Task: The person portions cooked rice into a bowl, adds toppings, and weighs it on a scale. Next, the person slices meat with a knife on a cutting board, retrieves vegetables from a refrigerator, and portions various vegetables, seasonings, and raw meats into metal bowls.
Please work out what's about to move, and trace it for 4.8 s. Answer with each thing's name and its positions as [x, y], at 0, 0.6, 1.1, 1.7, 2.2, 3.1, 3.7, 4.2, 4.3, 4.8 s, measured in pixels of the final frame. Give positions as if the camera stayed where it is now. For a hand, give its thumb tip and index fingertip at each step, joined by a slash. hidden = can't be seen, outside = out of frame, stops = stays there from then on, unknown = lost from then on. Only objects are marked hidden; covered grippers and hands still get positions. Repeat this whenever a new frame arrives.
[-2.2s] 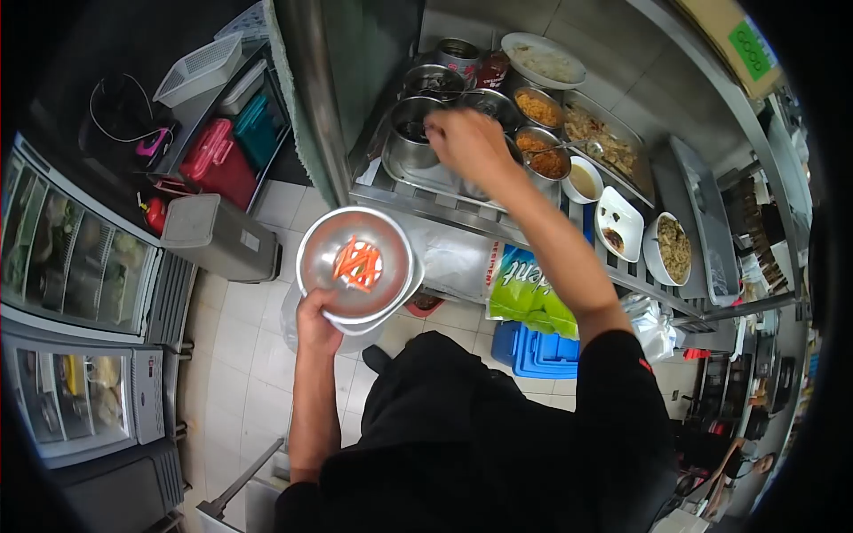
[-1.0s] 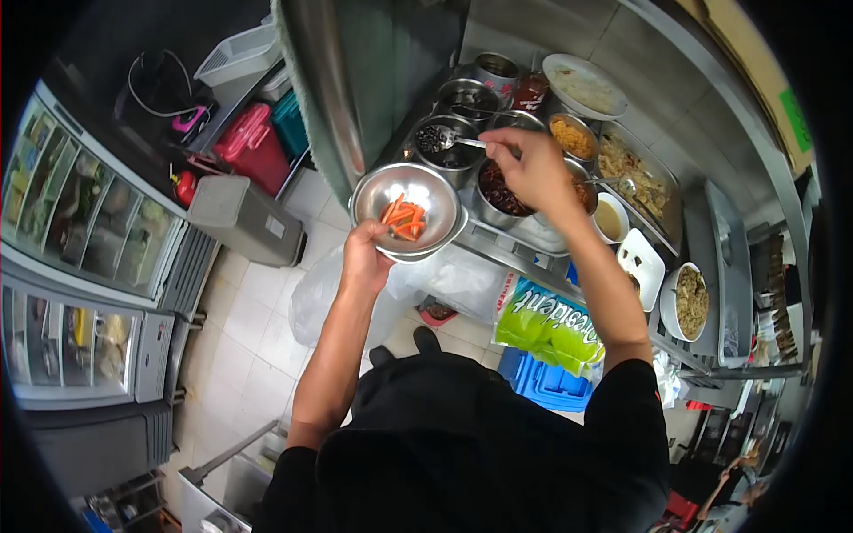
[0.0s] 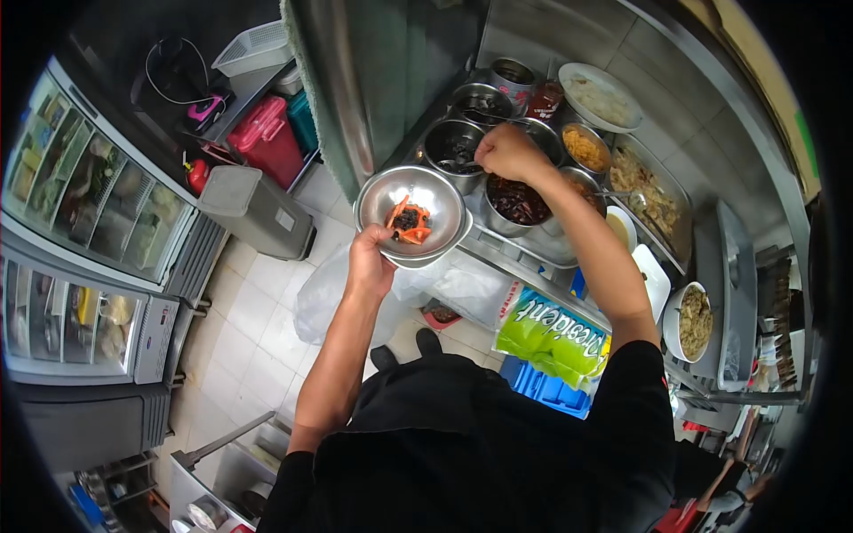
metal bowl with carrot strips on a white dish: [411, 215] [388, 228] [173, 391] [131, 457] [141, 502] outside outside outside outside [113, 526]
left hand: [387, 229]/[398, 214] [367, 248]/[380, 229] [182, 399]/[176, 370] [141, 469]/[141, 465] [142, 504]/[144, 504] outside outside unknown
right hand: [485, 156]/[482, 157] [486, 149]/[485, 140] [217, 321]/[222, 317] [130, 364]/[130, 359] [91, 420]/[90, 421] [116, 496]/[117, 494] [108, 516]/[107, 513] stops

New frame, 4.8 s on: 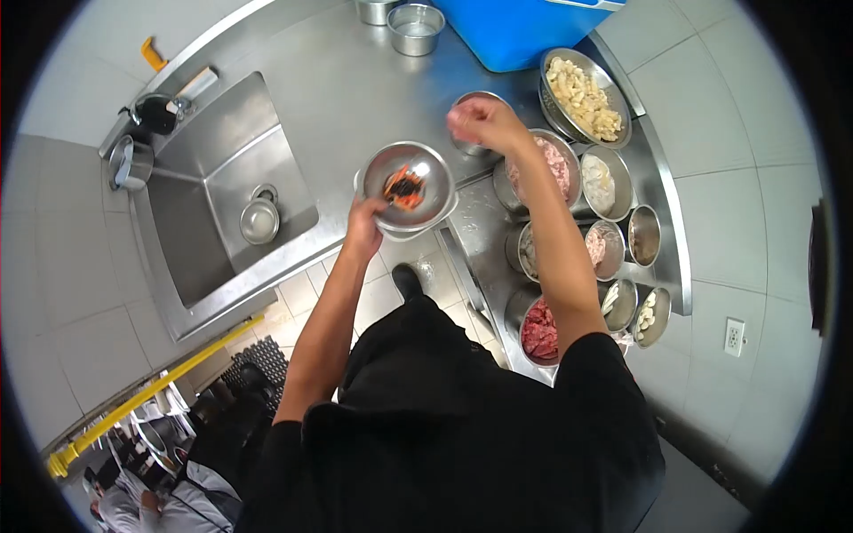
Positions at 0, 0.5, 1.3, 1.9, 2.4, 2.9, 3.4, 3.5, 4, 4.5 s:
metal bowl with carrot strips on a white dish: [407, 188] [379, 208] [307, 525] outside outside outside outside outside outside hidden
handful of minced red meat: [461, 124] [376, 195] [304, 523] outside outside outside outside outside hidden hidden
steel mixing bowl: hidden hidden outside outside outside outside outside outside [268, 497] [223, 364]
left hand: [378, 203]/[383, 191] [357, 232]/[359, 205] [324, 528]/[316, 524] outside outside outside outside outside [267, 482]/[266, 486] [229, 346]/[227, 347]
right hand: [451, 123]/[452, 123] [396, 170]/[382, 165] [299, 527]/[290, 531] [296, 482]/[290, 481] [290, 501]/[284, 496] [297, 521]/[291, 516] outside outside [297, 484]/[291, 480] [265, 347]/[262, 334]

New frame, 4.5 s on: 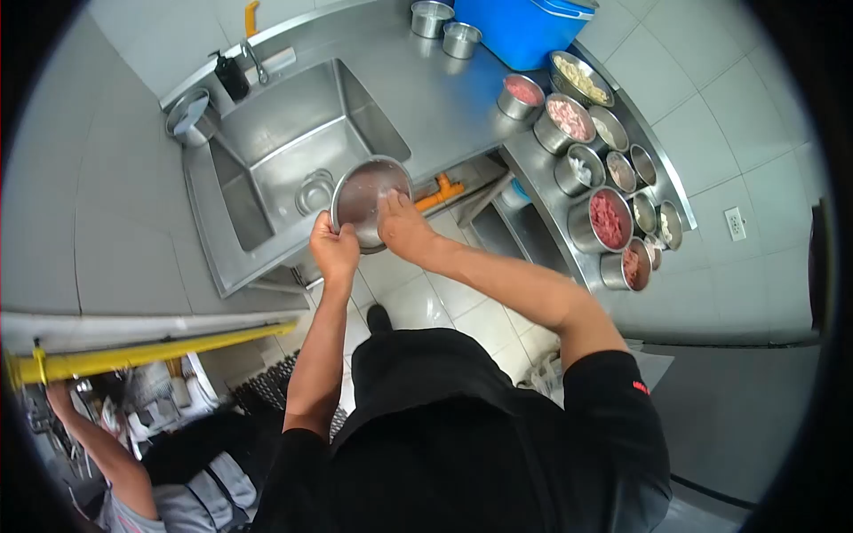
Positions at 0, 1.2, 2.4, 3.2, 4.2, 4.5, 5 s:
steel mixing bowl: [372, 201] [392, 96] [540, 115] [538, 109] [476, 95] [468, 85] [499, 111]
handful of raw pork slices: hidden hidden [538, 114] [538, 106] [479, 87] [470, 79] [501, 104]
left hand: [345, 229]/[344, 227] [385, 100]/[371, 97] [520, 124]/[515, 109] [519, 117]/[515, 103] [455, 111]/[450, 100] [433, 86]/[445, 85] [404, 79]/[397, 79]
right hand: [391, 226]/[387, 214] [527, 125]/[518, 102] [547, 111]/[543, 98] [555, 88]/[560, 90] [501, 99]/[506, 95] [490, 92]/[498, 87] [518, 129]/[522, 126]

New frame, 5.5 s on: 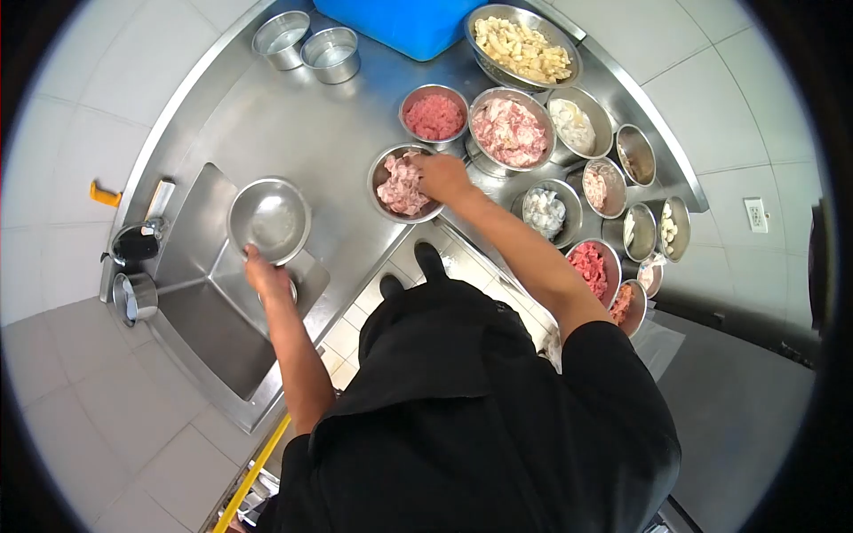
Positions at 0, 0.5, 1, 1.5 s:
steel mixing bowl: [269, 221] [270, 244] [259, 265] [279, 238]
left hand: [248, 244]/[249, 238] [249, 268]/[251, 262] [241, 288]/[246, 282] [253, 262]/[259, 255]
right hand: [423, 174]/[420, 165] [414, 170]/[405, 166] [505, 138]/[499, 130] [417, 175]/[409, 165]

